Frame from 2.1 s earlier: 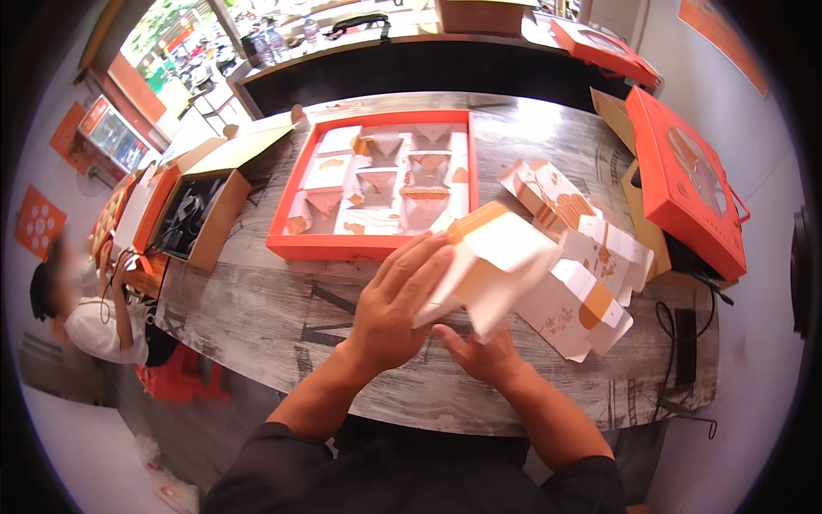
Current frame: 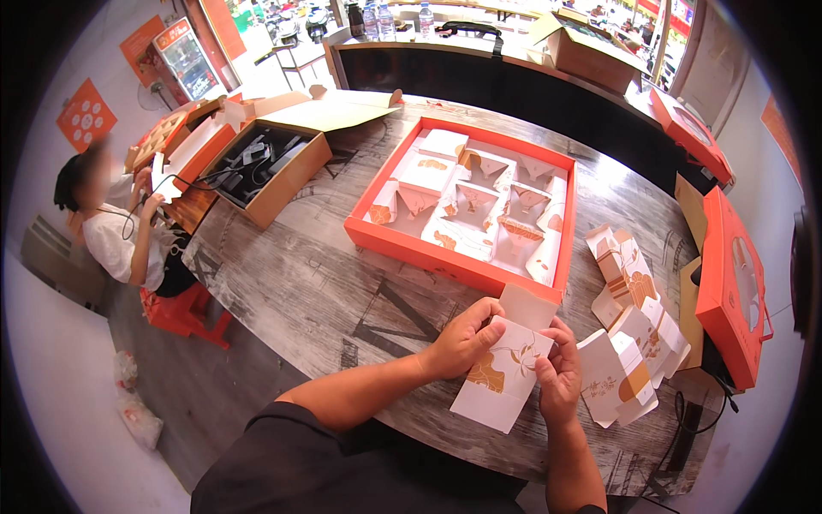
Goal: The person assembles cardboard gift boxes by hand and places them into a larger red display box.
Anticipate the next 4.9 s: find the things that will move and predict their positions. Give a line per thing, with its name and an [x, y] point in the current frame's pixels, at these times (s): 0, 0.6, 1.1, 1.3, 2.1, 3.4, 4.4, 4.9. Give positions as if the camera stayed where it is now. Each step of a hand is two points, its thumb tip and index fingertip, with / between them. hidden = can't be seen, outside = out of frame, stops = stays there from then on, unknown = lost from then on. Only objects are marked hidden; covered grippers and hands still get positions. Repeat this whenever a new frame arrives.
white and gold small carton: [506, 365] [505, 364] [493, 373] [492, 377] [488, 380] [503, 378] [539, 325] [527, 341]
left hand: [503, 324]/[504, 323] [499, 320]/[506, 303] [503, 328]/[512, 317] [504, 333]/[512, 318] [505, 341]/[510, 323] [505, 328]/[514, 325] [506, 353]/[512, 307] [508, 351]/[518, 313]
right hand: [537, 361]/[543, 332] [536, 358]/[551, 329] [532, 358]/[538, 347] [531, 359]/[536, 352] [527, 360]/[535, 358] [529, 360]/[540, 340] [578, 362]/[573, 311] [546, 360]/[556, 328]

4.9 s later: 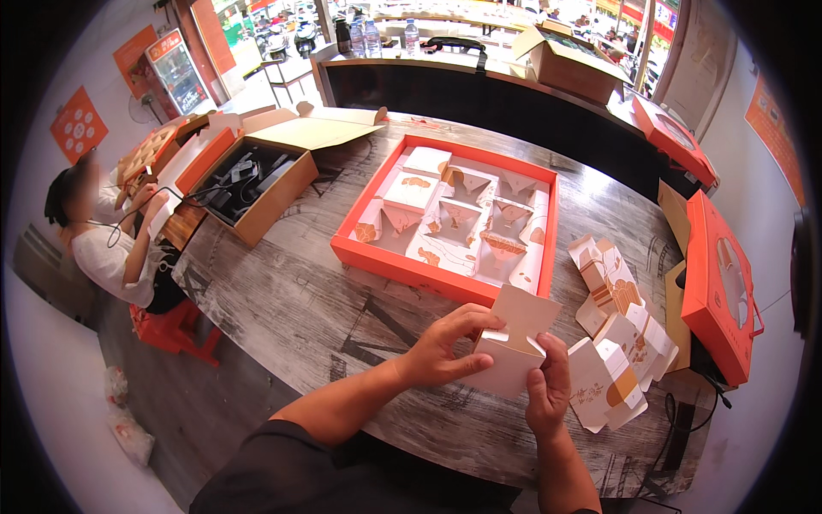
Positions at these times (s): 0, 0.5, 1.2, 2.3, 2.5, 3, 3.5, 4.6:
white and gold small carton: [511, 352] [499, 366] [498, 358] [503, 354] [502, 353] [501, 356] [489, 352] [396, 221]
left hand: [493, 362]/[502, 325] [493, 357]/[489, 341] [491, 347]/[494, 327] [489, 354]/[485, 341] [493, 352]/[485, 339] [484, 362]/[478, 342] [460, 375]/[466, 348] [371, 232]/[380, 217]
right hand: [532, 370]/[540, 338] [523, 370]/[530, 356] [515, 368]/[528, 354] [514, 371]/[525, 363] [509, 370]/[524, 358] [510, 382]/[514, 346] [504, 380]/[495, 353] [490, 381]/[521, 331]

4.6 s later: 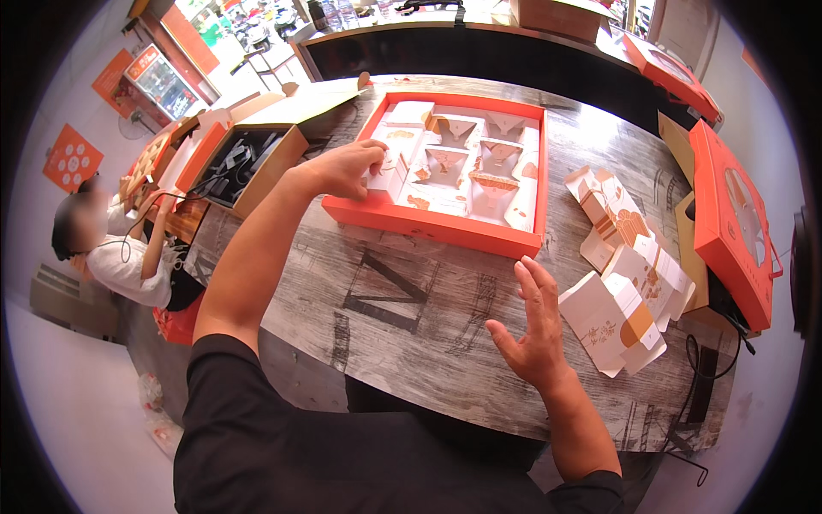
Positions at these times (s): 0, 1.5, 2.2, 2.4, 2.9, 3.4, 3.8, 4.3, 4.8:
white and gold small carton: [611, 323] [611, 323] [611, 323] [611, 323] [603, 311] [524, 275] [535, 271] [451, 304] [464, 309]
left hand: [362, 189]/[369, 174] [399, 222]/[400, 189] [500, 274]/[522, 227] [559, 311]/[601, 267] [555, 304]/[575, 286] [477, 306]/[482, 305] [499, 345]/[498, 345] [459, 267]/[458, 259] [460, 263]/[463, 251]
right hand: [493, 324]/[518, 267] [490, 325]/[511, 269] [457, 359]/[465, 351] [455, 367]/[463, 353] [460, 365]/[462, 346] [515, 304]/[502, 288] [569, 294]/[531, 272] [512, 314]/[517, 281] [492, 331]/[506, 276]

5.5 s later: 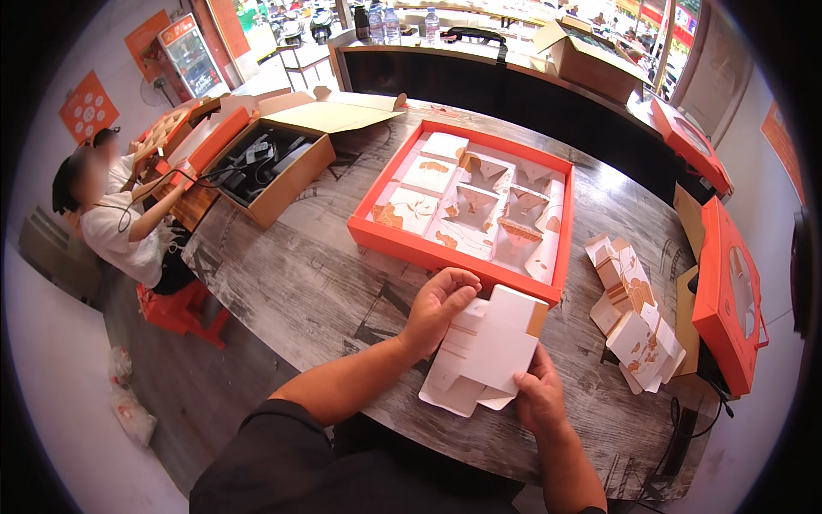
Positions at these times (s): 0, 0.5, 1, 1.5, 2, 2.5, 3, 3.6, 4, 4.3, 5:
white and gold small carton: [488, 350] [506, 344] [505, 351] [503, 354] [500, 342] [500, 359] [511, 354] [497, 364] [492, 370] stops
left hand: [470, 291]/[476, 280] [491, 317]/[499, 284] [497, 355]/[511, 321] [498, 340]/[510, 319] [486, 309]/[506, 321] [496, 333]/[511, 355] [500, 360]/[512, 305] [493, 338]/[492, 332] [493, 336]/[492, 338] [494, 335]/[493, 328] [493, 327]/[503, 315]
right hand: [515, 375]/[518, 333] [532, 369]/[543, 328] [523, 376]/[536, 332] [525, 371]/[524, 347] [531, 370]/[551, 324] [524, 378]/[532, 333] [530, 369]/[562, 322] [523, 369]/[536, 336] [520, 373]/[531, 347] [521, 371]/[532, 345] [513, 372]/[532, 349]

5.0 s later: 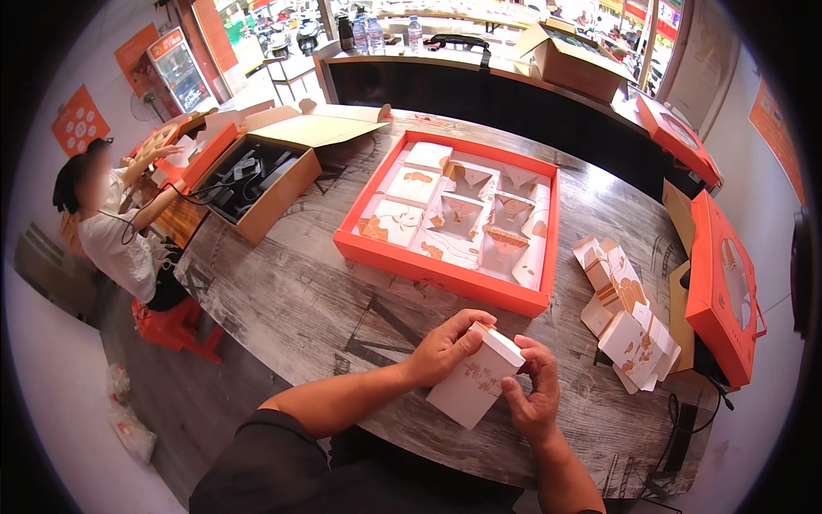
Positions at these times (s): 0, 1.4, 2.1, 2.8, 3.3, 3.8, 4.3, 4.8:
white and gold small carton: [477, 377] [470, 395] [466, 392] [470, 393] [486, 393] [479, 390] [517, 370] [516, 332]
left hand: [481, 335]/[492, 323] [490, 369]/[496, 340] [479, 345]/[491, 336] [483, 356]/[494, 342] [485, 362]/[498, 329] [478, 345]/[488, 338] [466, 360]/[503, 324] [487, 356]/[490, 318]
right hand: [504, 379]/[522, 355] [512, 385]/[524, 385] [494, 391]/[515, 370] [501, 384]/[507, 366] [528, 366]/[524, 352] [514, 379]/[516, 351] [552, 348]/[526, 340] [538, 371]/[549, 326]

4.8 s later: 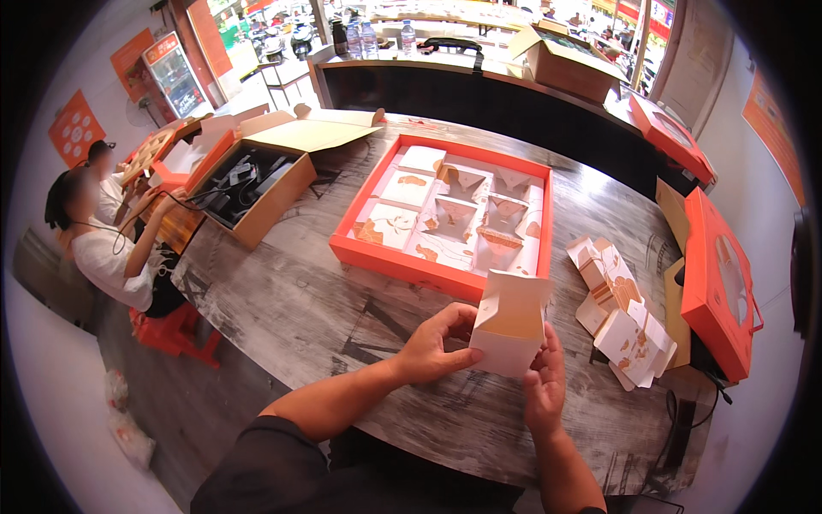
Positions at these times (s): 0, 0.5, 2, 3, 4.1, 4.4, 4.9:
white and gold small carton: [510, 332] [501, 353] [490, 362] [488, 365] [488, 367] [489, 363] [490, 359]
left hand: [482, 356]/[485, 318] [479, 367]/[494, 328] [481, 353]/[475, 344] [480, 357]/[488, 329] [482, 369]/[494, 341] [478, 363]/[489, 342] [477, 356]/[482, 354]
right hand: [533, 369]/[543, 325] [511, 376]/[534, 332] [509, 374]/[510, 357] [502, 381]/[515, 369] [508, 380]/[514, 374] [504, 378]/[513, 369] [495, 380]/[512, 366]

